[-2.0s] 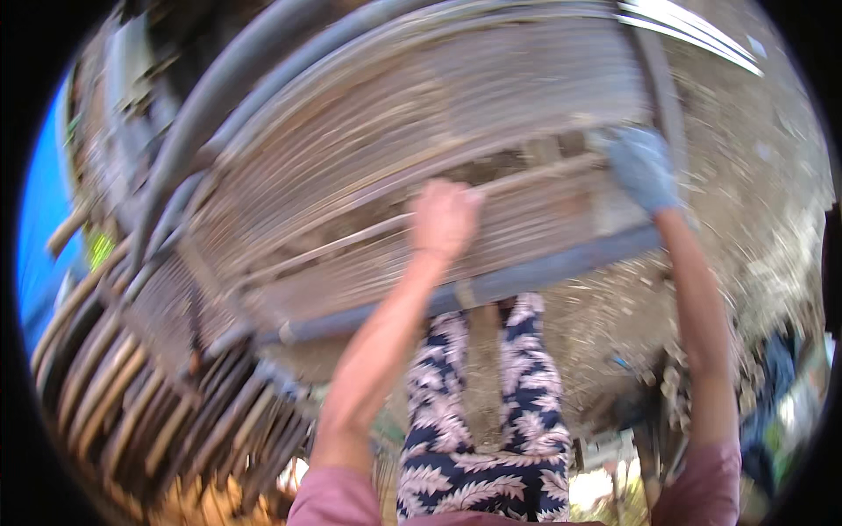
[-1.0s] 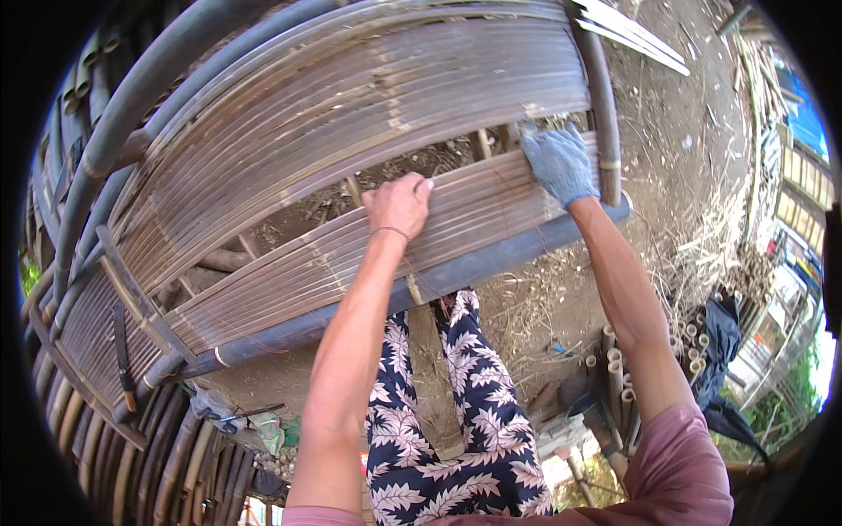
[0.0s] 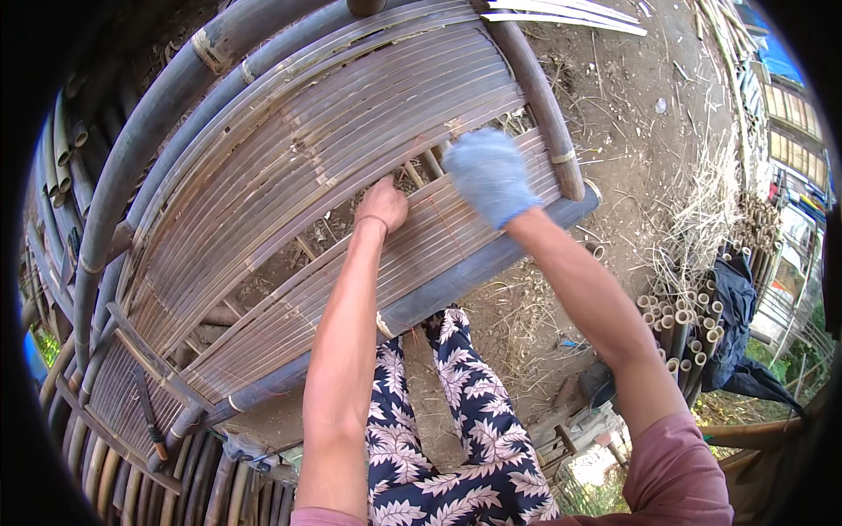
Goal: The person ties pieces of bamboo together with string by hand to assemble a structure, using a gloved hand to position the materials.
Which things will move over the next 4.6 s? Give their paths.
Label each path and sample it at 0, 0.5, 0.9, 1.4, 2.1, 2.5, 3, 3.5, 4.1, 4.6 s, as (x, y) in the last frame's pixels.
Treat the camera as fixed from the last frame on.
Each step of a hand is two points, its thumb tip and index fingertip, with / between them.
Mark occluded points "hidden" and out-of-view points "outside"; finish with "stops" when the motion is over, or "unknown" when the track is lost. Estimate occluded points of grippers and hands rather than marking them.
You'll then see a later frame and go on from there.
long thin bamboo slat: (347, 241) (347, 241) (347, 241) (347, 241) (347, 241) (347, 241) (346, 249) (353, 243) (346, 245) (326, 261)
thin red string: (429, 197) (440, 220) (452, 189) (479, 241) (451, 246) (454, 221) (428, 211) (433, 196) (442, 205) (437, 222)
left hand: (397, 189)/(395, 185) (409, 183)/(406, 181) (399, 195)/(401, 196) (418, 173)/(412, 169) (420, 131)/(426, 136) (368, 216)/(358, 205) (408, 207)/(399, 199) (414, 207)/(411, 206) (414, 211)/(402, 200) (529, 212)/(524, 210)
right hand: (472, 157)/(472, 158) (432, 180)/(431, 177) (512, 182)/(507, 160) (616, 313)/(606, 327) (599, 429)/(601, 433) (510, 286)/(529, 254) (444, 222)/(444, 235) (456, 185)/(455, 182) (485, 204)/(487, 205) (605, 235)/(605, 237)

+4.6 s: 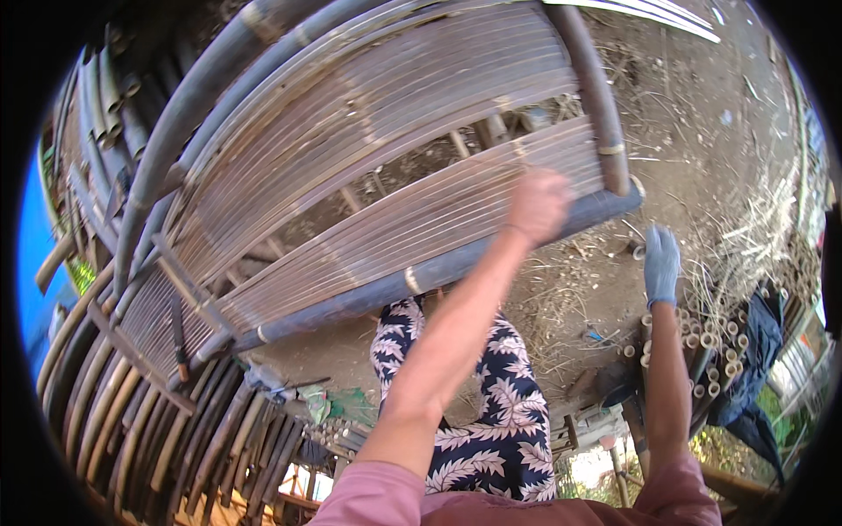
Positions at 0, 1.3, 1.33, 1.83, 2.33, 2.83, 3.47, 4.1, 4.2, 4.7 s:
thin red string: hidden (401, 227) (403, 227) (413, 260) (409, 265) (401, 280) (403, 249) (416, 218) (419, 249) hidden
thin curved bamboo sliver: hidden hidden hidden hidden (328, 181) (254, 189) hidden hidden hidden hidden
left hand: (565, 199)/(561, 196) (375, 199)/(381, 194) (371, 201)/(375, 197) (354, 215)/(358, 209) (363, 212)/(349, 213) (229, 187)/(244, 194) (350, 221)/(345, 208) (407, 182)/(400, 186) (475, 204)/(460, 200) (476, 195)/(457, 174)
right hand: (640, 235)/(640, 237) (396, 195)/(400, 191) (395, 196)/(397, 191) (539, 369)/(541, 369) (671, 415)/(655, 426) (574, 394)/(566, 408) (641, 392)/(659, 359) (581, 454)/(592, 445) (553, 410)/(566, 394) (559, 172)/(574, 153)

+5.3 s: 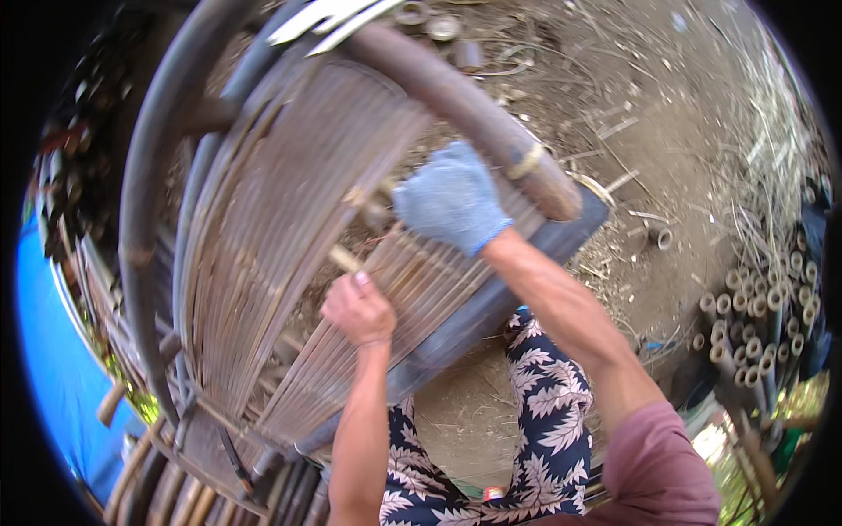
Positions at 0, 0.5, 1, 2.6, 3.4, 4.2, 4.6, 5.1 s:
long thin bamboo slat: (322, 326) (322, 326) (322, 326) (317, 341) (314, 344) (299, 354) stops
thin red string: (401, 283) (410, 357) (372, 304) stops
thin red string: hidden (377, 414) (303, 431) (252, 381) (340, 359) (317, 374) stops
thin red string: hidden hidden hidden hidden hidden (289, 413) (316, 375) (307, 413)
left hand: (354, 276)/(351, 281) (469, 430)/(480, 422) (395, 392)/(432, 385) (321, 344)/(322, 334) (317, 345)/(317, 334) (263, 398)/(262, 390) (285, 372)/(288, 358) (279, 419)/(288, 421)
right hand: (402, 205)/(422, 208) (505, 381)/(486, 378) (664, 491)/(612, 492) (256, 357)/(270, 362) (383, 352)/(388, 353) (334, 446)/(335, 441) (288, 363)/(295, 359) (332, 451)/(333, 448)

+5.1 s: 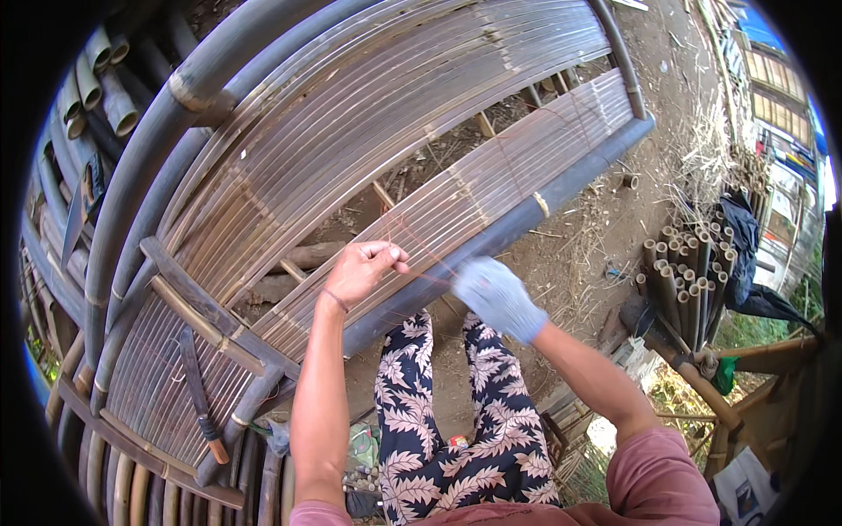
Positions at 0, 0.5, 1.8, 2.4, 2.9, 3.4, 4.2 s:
thin red string: (418, 252) (449, 269) (421, 232) (407, 217) (404, 232) (411, 235) (411, 235)
left hand: (398, 248)/(403, 255) (433, 170)/(420, 160) (392, 228)/(378, 214) (394, 218)/(388, 207) (394, 216)/(393, 214) (374, 249)/(368, 228) (276, 285)/(278, 284)
right hand: (464, 296)/(463, 292) (620, 420)/(622, 419) (450, 249)/(462, 225) (438, 217)/(437, 219) (419, 257)/(419, 255) (579, 179)/(579, 185) (456, 187)/(459, 194)

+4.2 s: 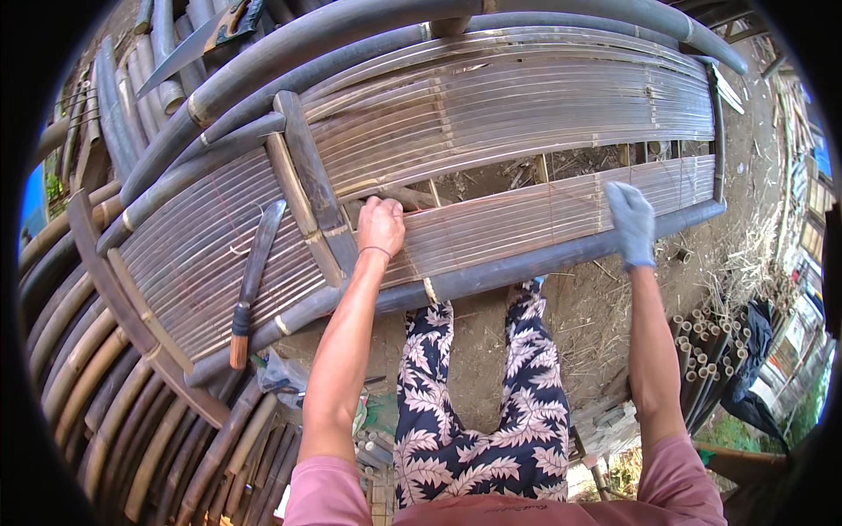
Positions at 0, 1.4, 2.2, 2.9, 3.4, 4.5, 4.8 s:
thin red string: hidden (489, 246) (436, 219) (482, 252) (450, 219) (446, 238) (454, 215)
left hand: (402, 204)/(399, 206) (375, 216)/(383, 213) (423, 211)/(422, 209) (421, 202)/(415, 195) (430, 227)/(430, 200) (437, 216)/(436, 213) (438, 214)/(438, 210)
right hand: (604, 189)/(600, 196) (706, 312)/(705, 313) (450, 207)/(451, 194) (674, 474)/(678, 472) (460, 233)/(481, 216) (453, 242)/(460, 249) (475, 207)/(485, 209)

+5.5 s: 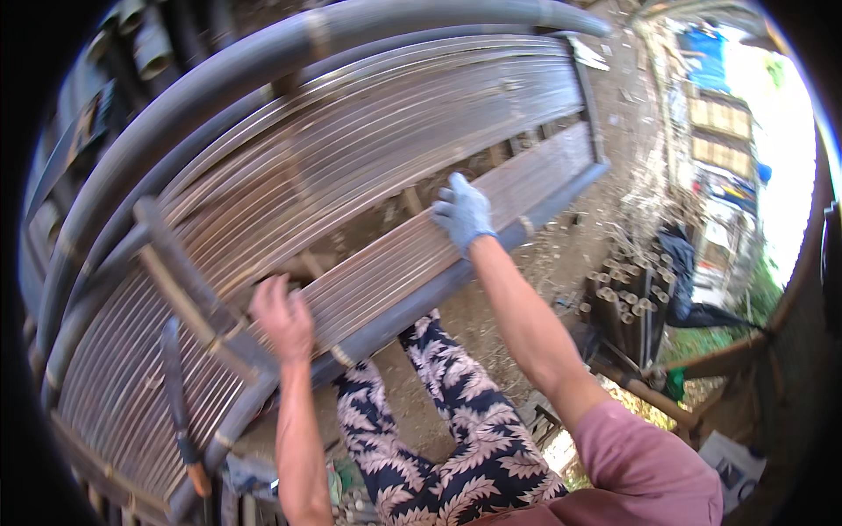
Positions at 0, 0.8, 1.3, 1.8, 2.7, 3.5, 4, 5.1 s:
long thin bamboo slat: (450, 203) (410, 225) (434, 199) (442, 189) (442, 189) (447, 187) (452, 186) (446, 189)
thin red string: (330, 295) (328, 312) (429, 303) (364, 295) (320, 278) (377, 272) (339, 264) (337, 290)
left hand: (295, 295)/(280, 278) (304, 292)/(293, 292) (381, 279)/(361, 248) (428, 329)/(425, 308) (299, 284)/(299, 284) (309, 281)/(303, 278) (318, 274)/(310, 268) (306, 281)/(299, 274)
right hand: (450, 175)/(443, 186) (506, 167)/(509, 178) (647, 227)/(638, 243) (451, 369)/(404, 284) (330, 273)/(323, 250) (585, 327)/(588, 317) (343, 287)/(347, 278) (388, 274)/(383, 285)

